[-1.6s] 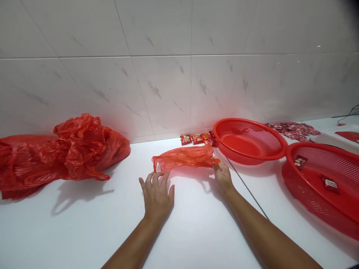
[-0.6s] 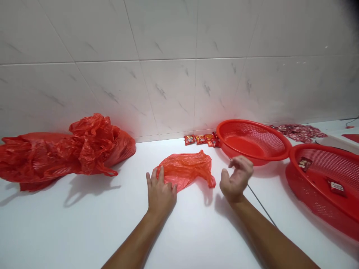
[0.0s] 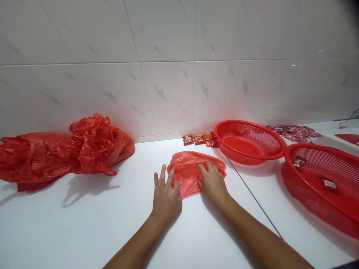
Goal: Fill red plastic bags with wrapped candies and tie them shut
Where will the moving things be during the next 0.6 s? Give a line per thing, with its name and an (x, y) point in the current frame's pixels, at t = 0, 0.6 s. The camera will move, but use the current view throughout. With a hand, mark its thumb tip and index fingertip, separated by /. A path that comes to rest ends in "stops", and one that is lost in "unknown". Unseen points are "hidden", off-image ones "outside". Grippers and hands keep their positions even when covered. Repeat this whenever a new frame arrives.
red plastic bag: (192, 170) (187, 177)
left hand: (175, 193)/(178, 190) (191, 200)/(199, 190)

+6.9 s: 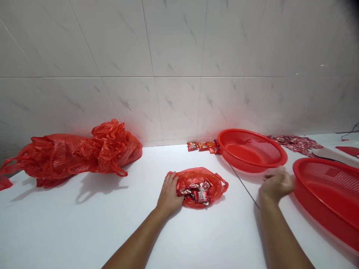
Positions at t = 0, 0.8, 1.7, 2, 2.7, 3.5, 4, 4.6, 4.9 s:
red plastic bag: (199, 188) (188, 171) (212, 184) (218, 171) (215, 178) (211, 189) (212, 182) (201, 188) (199, 183)
left hand: (182, 194)/(179, 177) (174, 184)/(170, 174) (189, 189)/(187, 180) (162, 145)/(158, 139) (175, 144)/(171, 142) (194, 159)/(191, 162) (202, 176)/(208, 152) (200, 163)/(204, 160) (192, 163)/(193, 167)
right hand: (272, 168)/(267, 178) (215, 142)/(211, 145) (223, 140)/(218, 142) (239, 132)/(229, 133) (216, 139)/(208, 138) (198, 149)/(197, 165) (205, 175)/(203, 171) (209, 163)/(205, 165) (197, 163)/(199, 165)

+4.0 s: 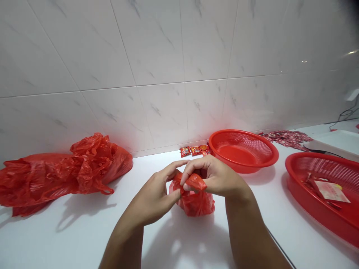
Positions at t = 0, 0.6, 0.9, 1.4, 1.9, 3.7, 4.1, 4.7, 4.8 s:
red plastic bag: (194, 198) (184, 205) (184, 198) (183, 197) (179, 201) hidden hidden hidden hidden
red plastic bag: hidden hidden hidden hidden hidden hidden hidden (61, 129) (13, 113)
left hand: (186, 191)/(191, 163) (183, 176)/(189, 172) (176, 175)/(179, 179) (150, 190)/(150, 195) (173, 175)/(172, 183) unknown
right hand: (184, 191)/(182, 188) (193, 174)/(187, 178) (181, 176)/(184, 178) (210, 175)/(221, 177) (181, 185)/(187, 189) (179, 194)/(173, 193) (171, 196)/(168, 196) (179, 191)/(187, 189) (180, 192)/(186, 190)

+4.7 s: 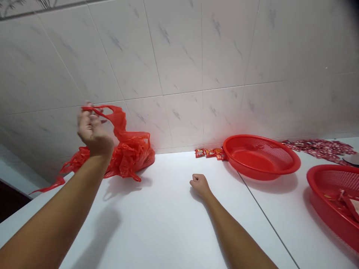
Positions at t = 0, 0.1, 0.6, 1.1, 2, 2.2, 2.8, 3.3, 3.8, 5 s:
red plastic bag: (120, 126) (110, 117) (166, 187) (171, 179) (181, 184) (176, 179) (173, 178) (188, 173) (186, 185) (181, 188)
left hand: (93, 116)/(100, 108) (82, 120)/(70, 94) (190, 194)/(189, 178) (184, 189)/(186, 179) (178, 185)/(179, 187) (174, 192)/(176, 181) (173, 197)/(177, 180) (181, 196)/(180, 174) (174, 194)/(174, 192) unknown
right hand: (192, 183)/(199, 182) (192, 184)/(198, 183) (204, 166)/(199, 174) (202, 172)/(196, 170) (194, 179)/(193, 175) (183, 192)/(181, 178) (188, 185)/(181, 181) (190, 177)/(190, 184) (182, 186)/(180, 189) (183, 200)/(189, 179)

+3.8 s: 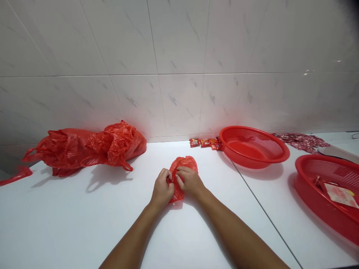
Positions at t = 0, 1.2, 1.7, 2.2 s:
red plastic bag: (182, 174) (176, 178) (178, 188) (181, 181)
right hand: (178, 176)/(175, 179) (178, 190)/(185, 169) (178, 183)/(183, 165) (186, 188)/(184, 169)

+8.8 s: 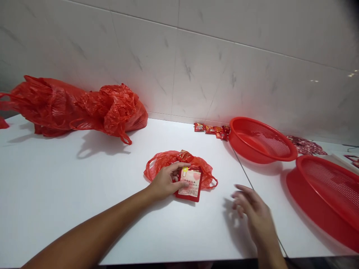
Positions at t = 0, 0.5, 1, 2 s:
red packet with pale card: (189, 184) (188, 169) (187, 172) (187, 174)
left hand: (189, 185)/(191, 166) (185, 172)/(188, 173) (186, 174)/(188, 178) (185, 178)/(185, 184)
right hand: (239, 197)/(237, 187) (189, 170)/(187, 175) unknown

